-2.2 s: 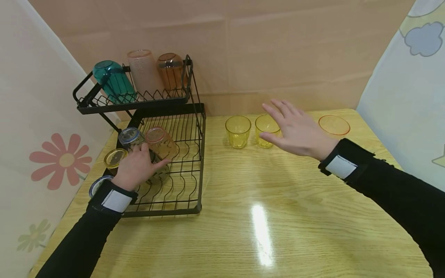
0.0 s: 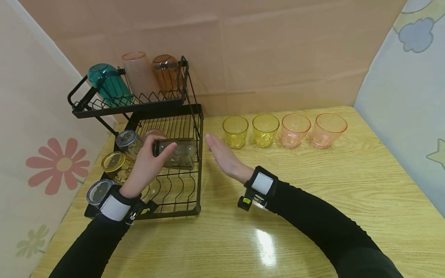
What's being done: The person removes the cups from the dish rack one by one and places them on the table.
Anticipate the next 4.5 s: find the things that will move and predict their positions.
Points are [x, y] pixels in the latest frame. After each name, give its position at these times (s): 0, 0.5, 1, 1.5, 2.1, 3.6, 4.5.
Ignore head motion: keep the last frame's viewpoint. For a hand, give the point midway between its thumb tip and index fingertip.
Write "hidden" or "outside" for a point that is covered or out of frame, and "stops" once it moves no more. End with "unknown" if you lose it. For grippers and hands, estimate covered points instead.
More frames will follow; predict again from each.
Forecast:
smoky gray glass cup: [176, 154] [191, 150] [200, 150] [206, 156] [228, 165] [237, 156] [241, 155]
left hand: [171, 142] [184, 142] [195, 143] [203, 154] [172, 156] [163, 120] [166, 117]
right hand: [209, 133] [216, 129] [216, 127] [214, 137] [219, 168] [227, 151] [232, 140]

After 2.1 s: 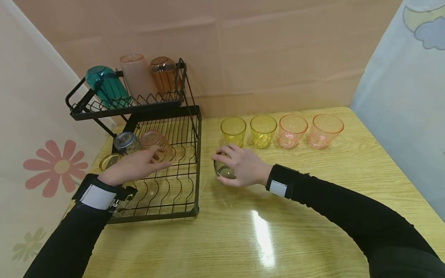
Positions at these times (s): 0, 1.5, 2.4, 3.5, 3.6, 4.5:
smoky gray glass cup: [225, 166] [234, 156] [240, 156] stops
left hand: [170, 157] [161, 121] [164, 119] [165, 137] [164, 137] [159, 139]
right hand: [217, 169] [225, 152] [230, 141] [216, 138] [214, 139] [196, 152]

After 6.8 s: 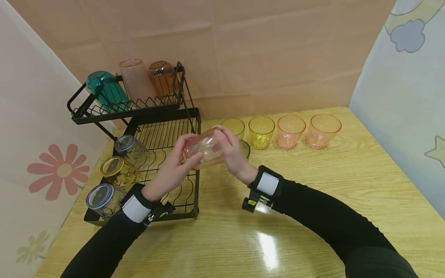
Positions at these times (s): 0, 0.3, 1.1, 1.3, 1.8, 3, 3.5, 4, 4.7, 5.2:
pink glass cup: [204, 149] [214, 151] [249, 149] [261, 140] [272, 139] [265, 154] stops
left hand: [202, 146] [208, 157] [187, 173] [176, 171] [135, 164] [104, 171] [112, 177] [115, 186] [114, 194] [112, 190]
right hand: [214, 131] [220, 135] [248, 136] [257, 129] [268, 130] [258, 149] [267, 140] [275, 126] [270, 116] [258, 116]

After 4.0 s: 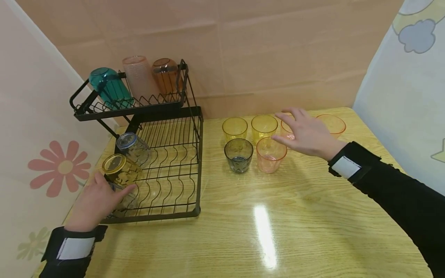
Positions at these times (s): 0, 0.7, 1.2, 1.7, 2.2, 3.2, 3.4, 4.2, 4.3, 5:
clear blue-rimmed glass cup: [120, 199] [117, 199] [113, 198] [121, 185] [147, 173] [182, 159] [186, 155] [208, 151] [211, 150] [255, 142]
left hand: [116, 184] [116, 192] [114, 188] [119, 176] [146, 163] [177, 144] [180, 142] [202, 139] [206, 139] [188, 164]
right hand: [279, 126] [274, 116] [262, 115] [244, 130] [225, 143] [212, 134] [217, 133] [221, 133] [223, 132] [258, 124]

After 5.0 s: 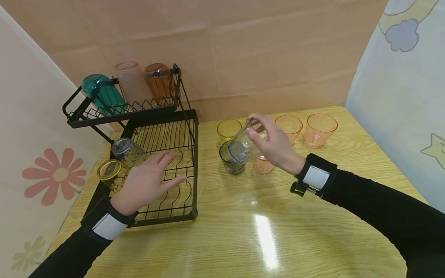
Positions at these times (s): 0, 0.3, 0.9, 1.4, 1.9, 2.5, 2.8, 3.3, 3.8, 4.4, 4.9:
clear blue-rimmed glass cup: [245, 144] [261, 133] [291, 130] [296, 143] [295, 154] stops
left hand: [182, 167] [162, 159] [125, 147] [103, 148] [92, 147] [99, 148] [103, 148] [114, 151] [120, 157] [122, 164] [122, 166]
right hand: [250, 125] [266, 115] [297, 117] [295, 138] [289, 148] [294, 139] [293, 127] [273, 119] [253, 120] [226, 136] [207, 149]

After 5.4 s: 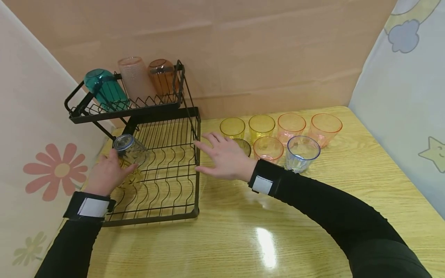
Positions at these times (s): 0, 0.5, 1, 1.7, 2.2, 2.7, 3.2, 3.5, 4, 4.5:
amber yellow glass cup: [124, 171] [123, 165] [136, 159] [177, 153] [201, 159] [209, 162] [245, 153] [277, 143] [323, 127] [341, 132]
left hand: [124, 162] [123, 156] [132, 147] [168, 144] [193, 152] [205, 158] [187, 160] [172, 158] [157, 158] [142, 153]
right hand: [196, 155] [192, 159] [184, 160] [205, 140] [219, 136] [221, 145] [253, 135] [282, 126] [330, 110] [347, 119]

